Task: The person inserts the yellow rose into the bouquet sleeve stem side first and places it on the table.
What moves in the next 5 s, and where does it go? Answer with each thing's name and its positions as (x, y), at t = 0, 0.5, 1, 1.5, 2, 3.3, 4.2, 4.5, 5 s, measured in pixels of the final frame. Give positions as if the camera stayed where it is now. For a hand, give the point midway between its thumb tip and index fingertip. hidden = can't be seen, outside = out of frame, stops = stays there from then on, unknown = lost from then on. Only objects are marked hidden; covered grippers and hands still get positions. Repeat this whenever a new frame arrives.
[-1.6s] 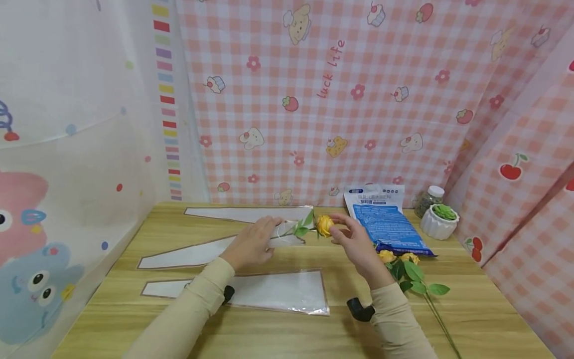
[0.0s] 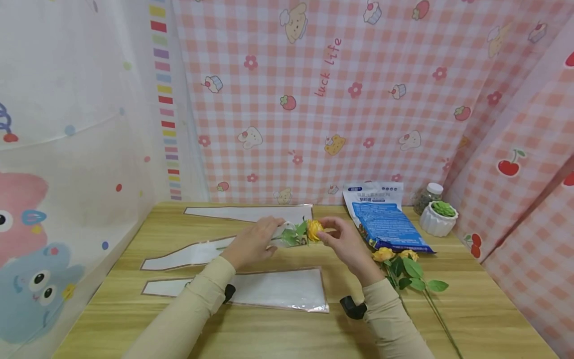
yellow rose: (292, 236) (293, 238) (291, 239) (289, 241) (287, 243) (300, 235) (279, 252) (278, 251) (275, 249)
left hand: (280, 233) (280, 235) (282, 234) (283, 235) (285, 240) (290, 237) (290, 233) (291, 240) (295, 234)
right hand: (315, 225) (315, 228) (313, 230) (310, 229) (304, 233) (305, 232) (297, 238) (299, 237) (298, 231)

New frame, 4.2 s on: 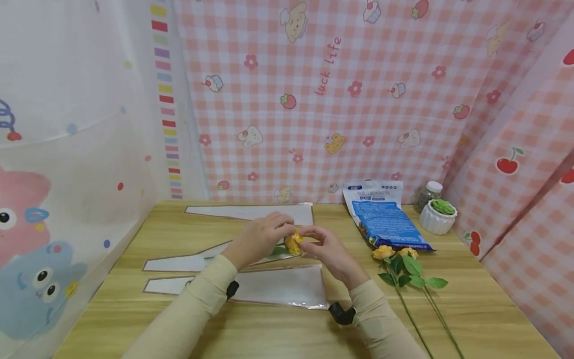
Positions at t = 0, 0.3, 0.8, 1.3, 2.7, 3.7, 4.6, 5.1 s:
yellow rose: (280, 250) (278, 249) (276, 247) (224, 243) (267, 241) stops
clear bouquet sleeve: (219, 251) (218, 249) (225, 242) (230, 240) (250, 241) stops
left hand: (290, 230) (291, 238) (296, 232) (298, 234) (235, 241) stops
right hand: (297, 236) (299, 235) (298, 229) (289, 235) (314, 238) (311, 236) (316, 217) (308, 217)

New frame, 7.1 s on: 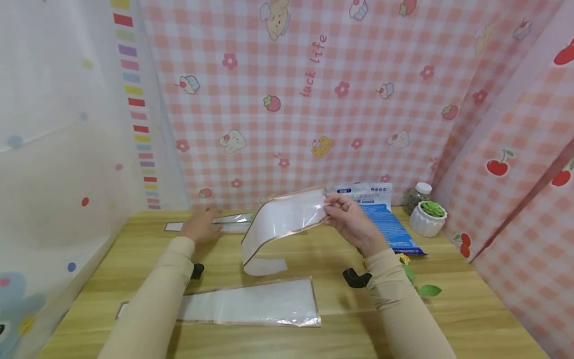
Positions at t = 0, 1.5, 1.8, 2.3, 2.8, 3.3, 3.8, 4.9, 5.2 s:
yellow rose: (239, 221) (252, 222) stops
clear bouquet sleeve: (271, 221) (246, 241) (242, 246) (242, 249) (220, 260) stops
left hand: (227, 215) (196, 240) (197, 243) (228, 235) (282, 247) (287, 247) (282, 244) (285, 247) (286, 249)
right hand: (321, 204) (307, 223) (300, 238) (295, 242) (286, 242) (290, 240) (291, 235) (288, 231) (289, 239)

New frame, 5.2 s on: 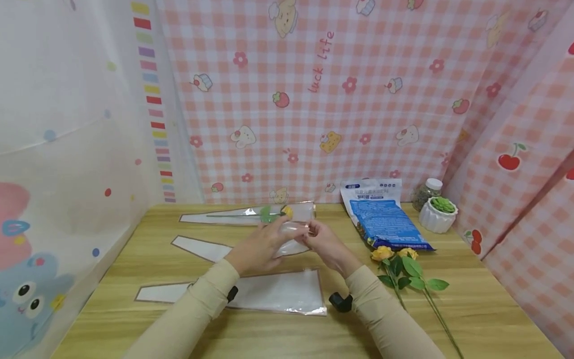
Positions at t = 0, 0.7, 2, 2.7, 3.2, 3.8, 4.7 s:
clear bouquet sleeve: (228, 251) (220, 250) (211, 251) stops
left hand: (294, 241) (284, 239) (276, 238) (273, 238) (273, 238) (276, 240) (279, 240)
right hand: (296, 231) (298, 228) (402, 237) (438, 271) (425, 281) (418, 284) unknown

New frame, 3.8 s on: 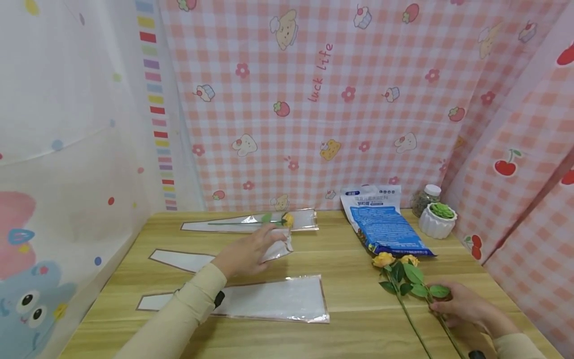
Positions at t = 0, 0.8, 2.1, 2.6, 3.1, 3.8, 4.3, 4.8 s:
yellow rose: (428, 297) hidden (441, 247) (445, 244) (438, 237) (421, 224) (400, 217) (387, 212)

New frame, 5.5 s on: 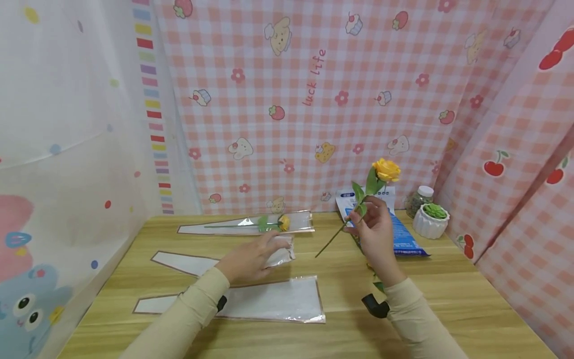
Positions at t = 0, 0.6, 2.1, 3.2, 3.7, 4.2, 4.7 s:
yellow rose: (357, 207) (346, 206) (330, 215) (327, 219) stops
right hand: (352, 203) (342, 202) (326, 209) (321, 214) (318, 215) (321, 215) (333, 210)

